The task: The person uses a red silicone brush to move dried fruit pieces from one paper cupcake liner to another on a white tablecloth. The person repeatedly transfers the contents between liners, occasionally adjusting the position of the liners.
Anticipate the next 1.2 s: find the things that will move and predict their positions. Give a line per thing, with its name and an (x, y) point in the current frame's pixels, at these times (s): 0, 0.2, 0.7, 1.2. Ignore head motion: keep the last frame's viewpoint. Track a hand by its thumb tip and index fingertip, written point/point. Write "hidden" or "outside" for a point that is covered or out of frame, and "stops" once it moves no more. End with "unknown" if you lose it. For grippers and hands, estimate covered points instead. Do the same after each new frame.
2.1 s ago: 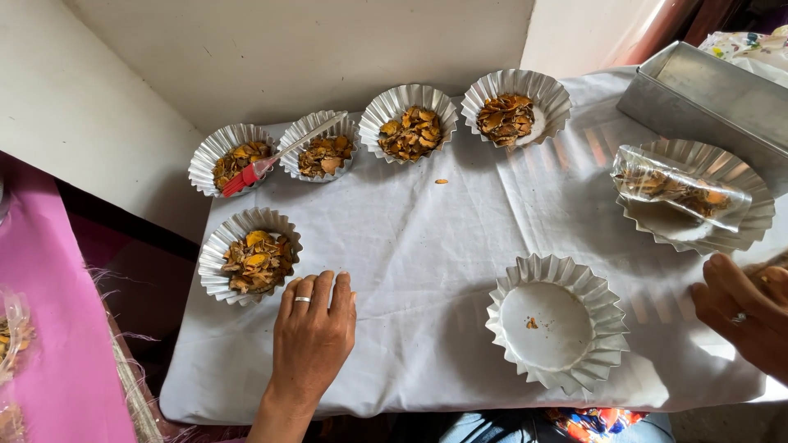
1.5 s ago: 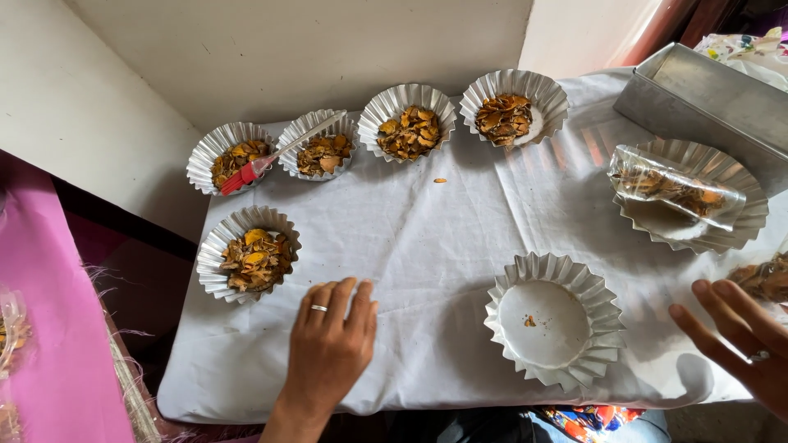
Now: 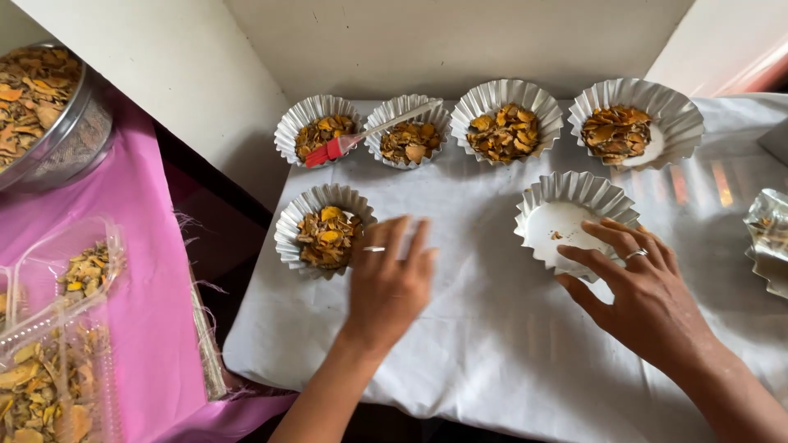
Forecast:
fluted metal tin of dried slices: (324, 230) (326, 226) (429, 222) (449, 194)
large fluted metal tin: (575, 224) (580, 214) (574, 204) (574, 204)
left hand: (435, 248)/(425, 225) (381, 254)/(357, 240) (473, 240)/(470, 260) (499, 234)/(490, 225)
right hand: (567, 286)/(562, 252) (573, 277)/(561, 253) (594, 270)/(578, 255) (584, 276)/(579, 246)

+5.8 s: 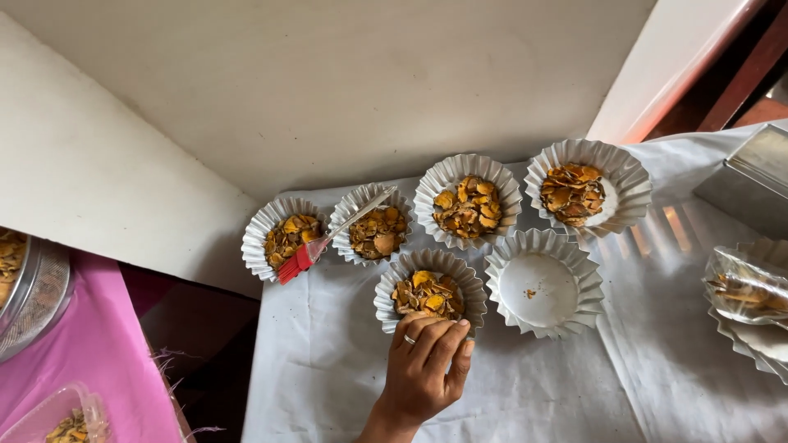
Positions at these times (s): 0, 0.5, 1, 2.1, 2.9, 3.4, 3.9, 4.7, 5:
red silicone brush with clear handle: (332, 234) (332, 234) (332, 234) (345, 230) (291, 303) (297, 356) (365, 345) (354, 335) (343, 340)
fluted metal tin of dried slices: (430, 295) (430, 293) (437, 299) (445, 304) stops
oval dried slice: hidden hidden hidden hidden hidden (458, 278) (466, 292) (555, 313) (555, 313)
left hand: (468, 343)/(467, 325) (462, 339)/(459, 321) (430, 315)/(427, 303) (318, 255)/(318, 243) (343, 285)/(335, 278) (362, 317)/(340, 316) (412, 317)/(398, 312) (401, 309)/(386, 302) (393, 308)/(378, 302)

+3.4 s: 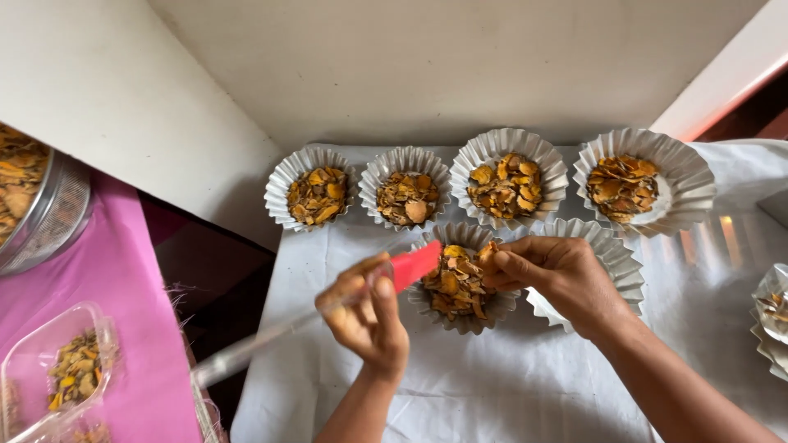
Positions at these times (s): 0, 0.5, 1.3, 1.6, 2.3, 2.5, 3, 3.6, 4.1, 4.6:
red silicone brush with clear handle: (323, 311) (392, 310) (380, 299) (368, 302) (359, 296) (364, 282) (420, 293) (525, 286) (508, 284) (476, 288)
large fluted metal tin: (581, 273) (581, 273) (581, 273) (581, 273) (581, 273) (581, 273) (581, 273) (693, 282) (731, 291) (739, 298)
oval dried slice: (489, 256) (495, 271) (586, 305) stops
left hand: (388, 282)/(365, 277) (439, 289)/(425, 281) (426, 280)/(411, 270) (418, 277)/(404, 269) (409, 268)/(394, 260) (413, 263)/(400, 253) (459, 282)/(448, 265) (546, 278)/(529, 253) (536, 271)/(517, 248) (516, 271)/(498, 251)
right hand: (494, 263)/(484, 262) (501, 286)/(492, 275) (593, 354)/(596, 326) (573, 360)/(575, 325) (472, 285)/(469, 272) (483, 288)/(483, 281) (577, 353)/(587, 309) (689, 346)/(689, 338) (669, 335)/(672, 291) (550, 292)/(560, 289)

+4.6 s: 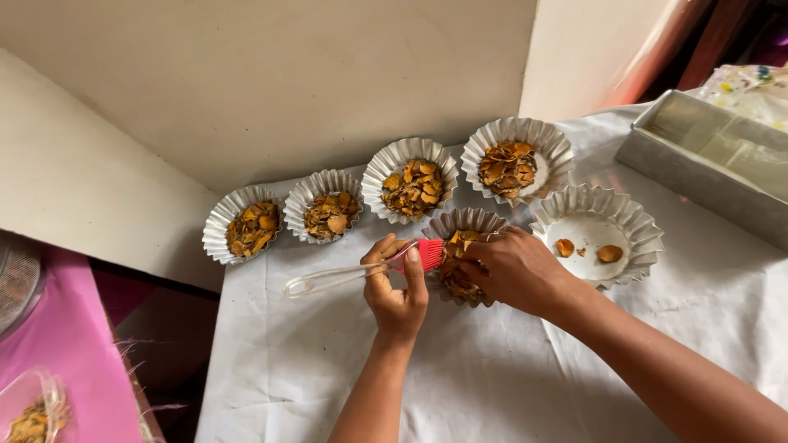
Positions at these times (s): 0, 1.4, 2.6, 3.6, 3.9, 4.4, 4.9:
red silicone brush with clear handle: (367, 269) (380, 266) (416, 307) (387, 274) (393, 291) (387, 264) (383, 260)
left hand: (411, 252)/(392, 238) (422, 254)/(412, 244) (452, 271)/(442, 266) (426, 256)/(416, 252) (437, 264)/(427, 259) (426, 255)/(416, 247) (424, 248)/(414, 242)
right hand: (462, 271)/(472, 267) (589, 216)/(594, 216) (483, 257)/(479, 246) (462, 268)/(464, 268) (478, 255)/(470, 238) (581, 228)/(576, 213) (468, 270)/(480, 274)

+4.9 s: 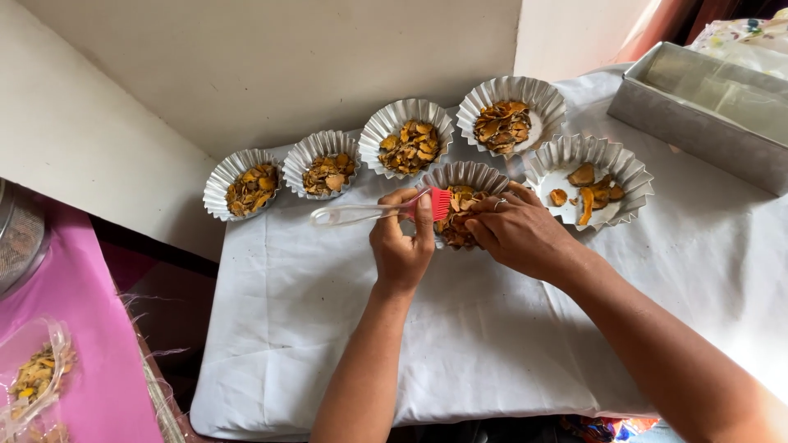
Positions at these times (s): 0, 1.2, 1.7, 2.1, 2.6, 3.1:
red silicone brush with clear handle: (384, 210) (377, 198) (400, 191) (376, 179) (360, 197) (357, 209)
left hand: (424, 198)/(415, 194) (414, 196)/(407, 188) (417, 196)/(409, 190) (398, 194)/(388, 182) (394, 193)/(386, 179) (395, 194)/(389, 192)
right hand: (468, 226)/(479, 233) (561, 187)/(573, 191) (531, 222)/(532, 211) (462, 234)/(456, 209) (447, 234)/(440, 222) (463, 215)/(455, 206)

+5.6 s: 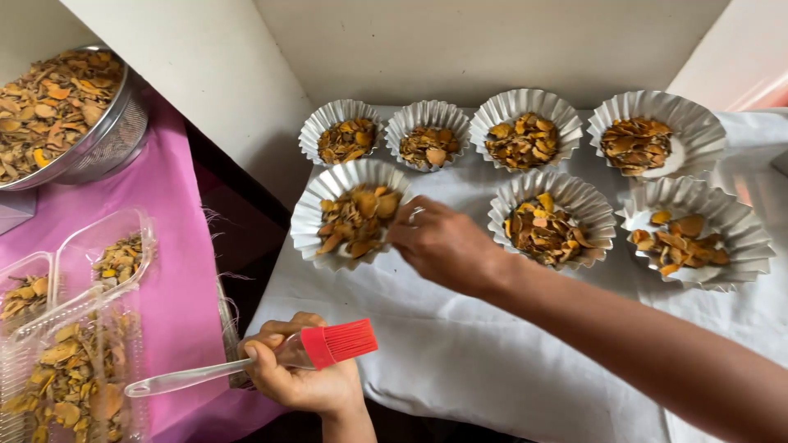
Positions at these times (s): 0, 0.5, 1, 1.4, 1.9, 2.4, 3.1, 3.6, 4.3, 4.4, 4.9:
red silicone brush with clear handle: (256, 363) (296, 331) (482, 158) (499, 180) (462, 164) (428, 169) (436, 165) (425, 158) (418, 163) (417, 162) (451, 169)
large fluted metal tin: (694, 233) (694, 233) (694, 233) (665, 227) (627, 219) stops
fluted metal tin of dried slices: (352, 214) (337, 211) stops
left hand: (252, 347)/(282, 352) (298, 319)/(321, 319) (546, 160)/(546, 138) (529, 180)/(521, 161) (486, 161)/(488, 162) (464, 156)/(470, 158) (468, 158)/(478, 166) (460, 155)/(464, 162) (449, 150)/(455, 158) (449, 150)/(456, 157) (487, 163)/(496, 174)
right hand: (390, 244)/(388, 240) (408, 273)/(386, 240) (690, 244)/(705, 212) (627, 279)/(616, 254) (607, 279)/(616, 230) (510, 239)/(523, 239) (545, 184)/(543, 187) (642, 203)/(649, 204) (506, 221)/(508, 211) (507, 213)/(507, 207) (548, 182)/(543, 174)

